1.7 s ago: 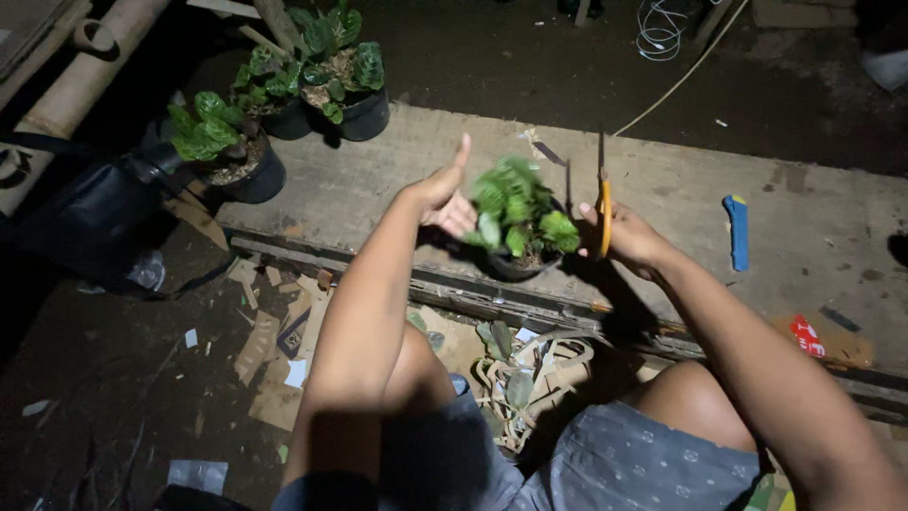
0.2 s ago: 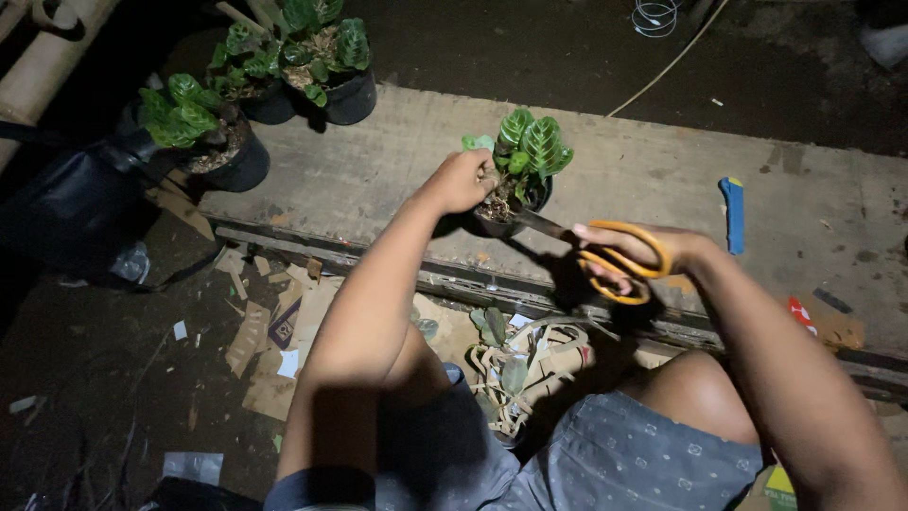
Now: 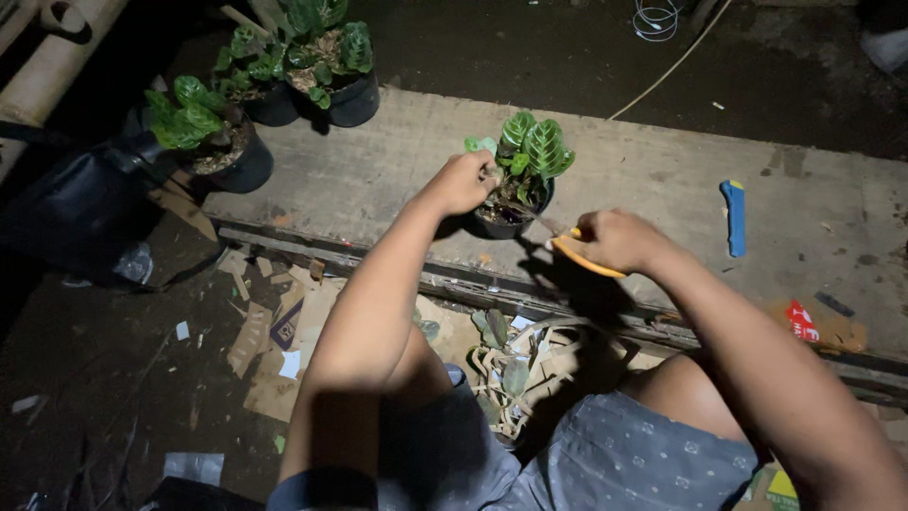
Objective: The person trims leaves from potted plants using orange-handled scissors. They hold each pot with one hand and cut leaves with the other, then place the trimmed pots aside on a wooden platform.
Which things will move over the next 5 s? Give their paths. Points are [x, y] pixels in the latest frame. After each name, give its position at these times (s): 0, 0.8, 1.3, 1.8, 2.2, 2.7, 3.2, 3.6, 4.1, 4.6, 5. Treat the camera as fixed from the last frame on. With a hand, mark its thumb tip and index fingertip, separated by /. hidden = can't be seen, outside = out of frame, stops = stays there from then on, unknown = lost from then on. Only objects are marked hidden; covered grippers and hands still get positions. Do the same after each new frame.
orange-handled scissors: [565, 238] [567, 224] [580, 202] [598, 173] [603, 172] [600, 175] [619, 163] [619, 180] [607, 172] [599, 181] [586, 199]
black pot with striped-leaf plant: [519, 179] [518, 177] [513, 178] [513, 178] [513, 178] [513, 178] [533, 179] [478, 144] [286, 129] [284, 136] [295, 153]
left hand: [497, 183]/[490, 172] [499, 173]/[496, 159] [457, 165]/[458, 175] [453, 192]/[443, 191] [469, 251]/[481, 258] [457, 194]/[460, 211] [489, 161]/[491, 151] [430, 133]/[431, 140] [294, 160]/[272, 161] [317, 157]/[280, 178] [377, 146]/[394, 159]
right hand: [555, 243]/[581, 241] [560, 236]/[592, 217] [566, 211]/[607, 196] [582, 182]/[621, 179] [590, 184]/[624, 184] [588, 183]/[620, 185] [613, 173]/[631, 174] [618, 190]/[635, 171] [609, 189]/[629, 185] [605, 198]/[624, 191] [593, 220]/[606, 206]

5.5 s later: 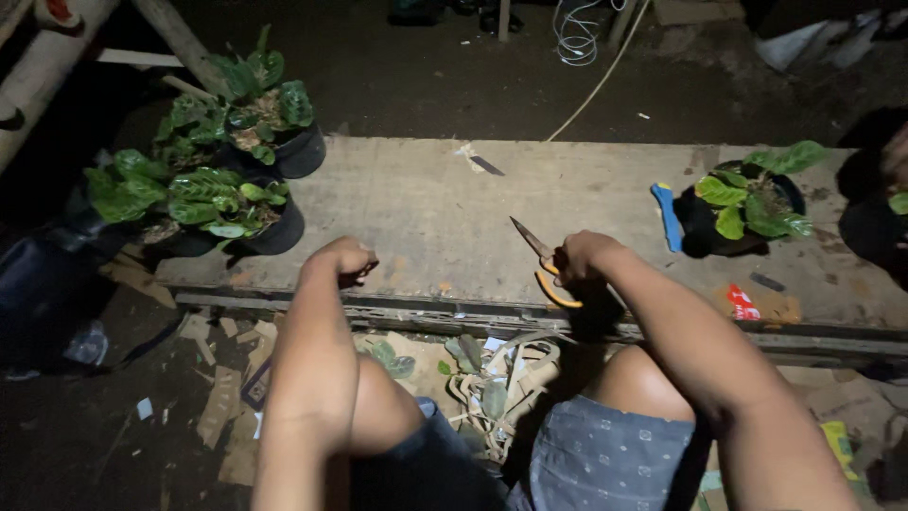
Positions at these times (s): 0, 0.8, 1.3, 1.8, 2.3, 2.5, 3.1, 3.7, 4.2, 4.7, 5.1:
orange-handled scissors: [549, 265] [562, 271] [562, 271] [561, 268] [560, 266] [561, 267] [579, 205] [540, 247] [543, 242] [563, 226] [581, 223]
black pot with light green leafy plant: [749, 203] [751, 201] [648, 118] [471, 211] [481, 201] stops
light green veined leaf with brown edge: hidden [716, 190] [626, 157] [475, 234] [461, 227] [464, 225] [470, 232] [458, 221] [461, 227] [441, 346] [462, 407]
glossy bright green leaf: hidden [731, 222] [673, 168] [512, 227] [488, 246] stops
left hand: [377, 259]/[371, 271] [381, 259]/[370, 273] [388, 239]/[377, 262] [421, 202]/[430, 228] [440, 198]/[435, 207] [449, 221]/[447, 223] [473, 219]/[466, 198] [452, 207]/[458, 188] [459, 212]/[462, 199] [470, 256]/[458, 266] [485, 234]/[486, 214]
right hand: [556, 288]/[565, 270] [728, 201]/[672, 206] [648, 156]/[622, 167] [497, 237]/[483, 254] [569, 295]/[587, 275] [574, 286]/[591, 264] [584, 179]/[578, 230] [539, 216]/[553, 271] [533, 215]/[554, 261] [571, 190]/[565, 256] [590, 188]/[590, 254]

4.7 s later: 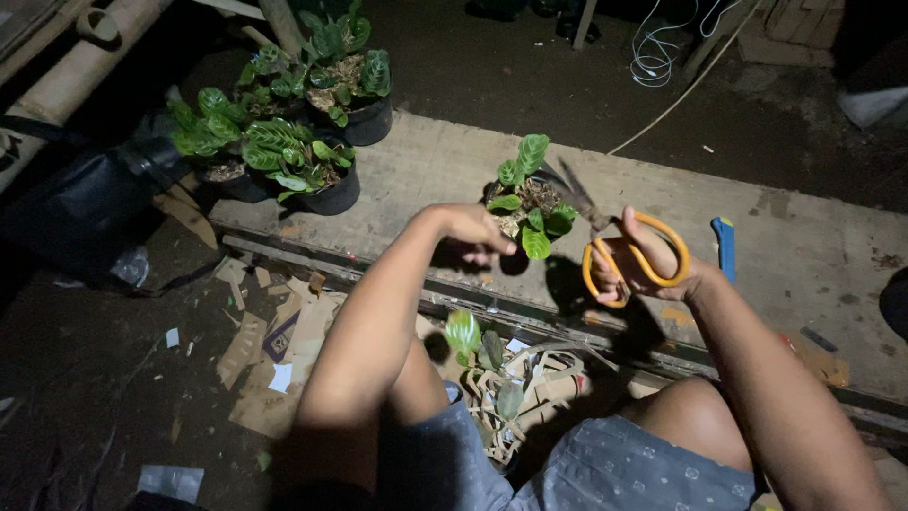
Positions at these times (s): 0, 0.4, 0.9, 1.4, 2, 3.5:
orange-handled scissors: [616, 238] [633, 239] [633, 233] [618, 263] [598, 259] [621, 230]
light green veined leaf with brown edge: [463, 334] [472, 397] stops
glossy bright green leaf: [535, 243] [535, 243] [545, 249] [528, 239] [524, 240] [484, 350]
left hand: [509, 251]/[495, 259] [529, 233]/[531, 214] [540, 237]/[535, 233] [517, 226]/[546, 202] [516, 228]/[544, 195] [479, 212]/[476, 228]
right hand: [629, 205]/[609, 269] [647, 207]/[633, 272] [653, 200]/[633, 265] [614, 242]/[641, 291] [586, 241]/[609, 283] [612, 226]/[633, 241]

